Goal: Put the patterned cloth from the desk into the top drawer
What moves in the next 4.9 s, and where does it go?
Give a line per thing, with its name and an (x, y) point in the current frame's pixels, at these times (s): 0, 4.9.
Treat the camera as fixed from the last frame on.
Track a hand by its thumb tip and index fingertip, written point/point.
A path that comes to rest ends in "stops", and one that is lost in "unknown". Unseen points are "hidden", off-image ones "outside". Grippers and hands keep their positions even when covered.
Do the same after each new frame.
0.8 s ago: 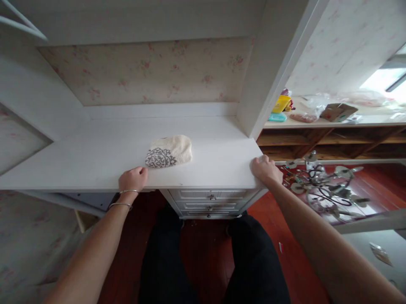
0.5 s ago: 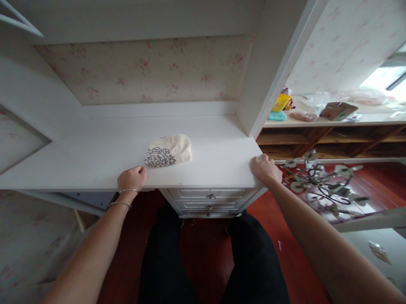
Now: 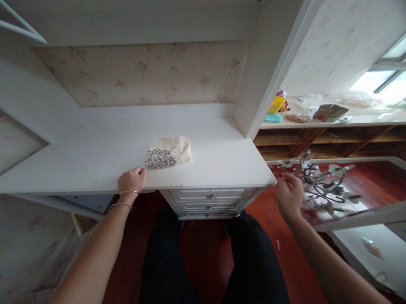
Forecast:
right hand: (280, 181)/(279, 176) (251, 224)/(254, 229)

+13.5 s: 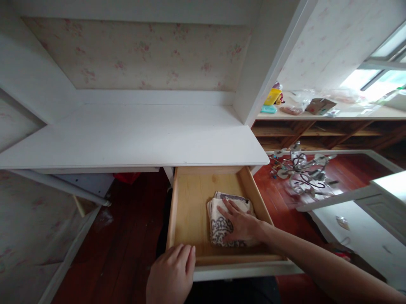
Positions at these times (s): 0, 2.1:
cream patterned cloth: (230, 220) (224, 188)
right hand: (227, 247)/(219, 209) (221, 196)/(218, 181)

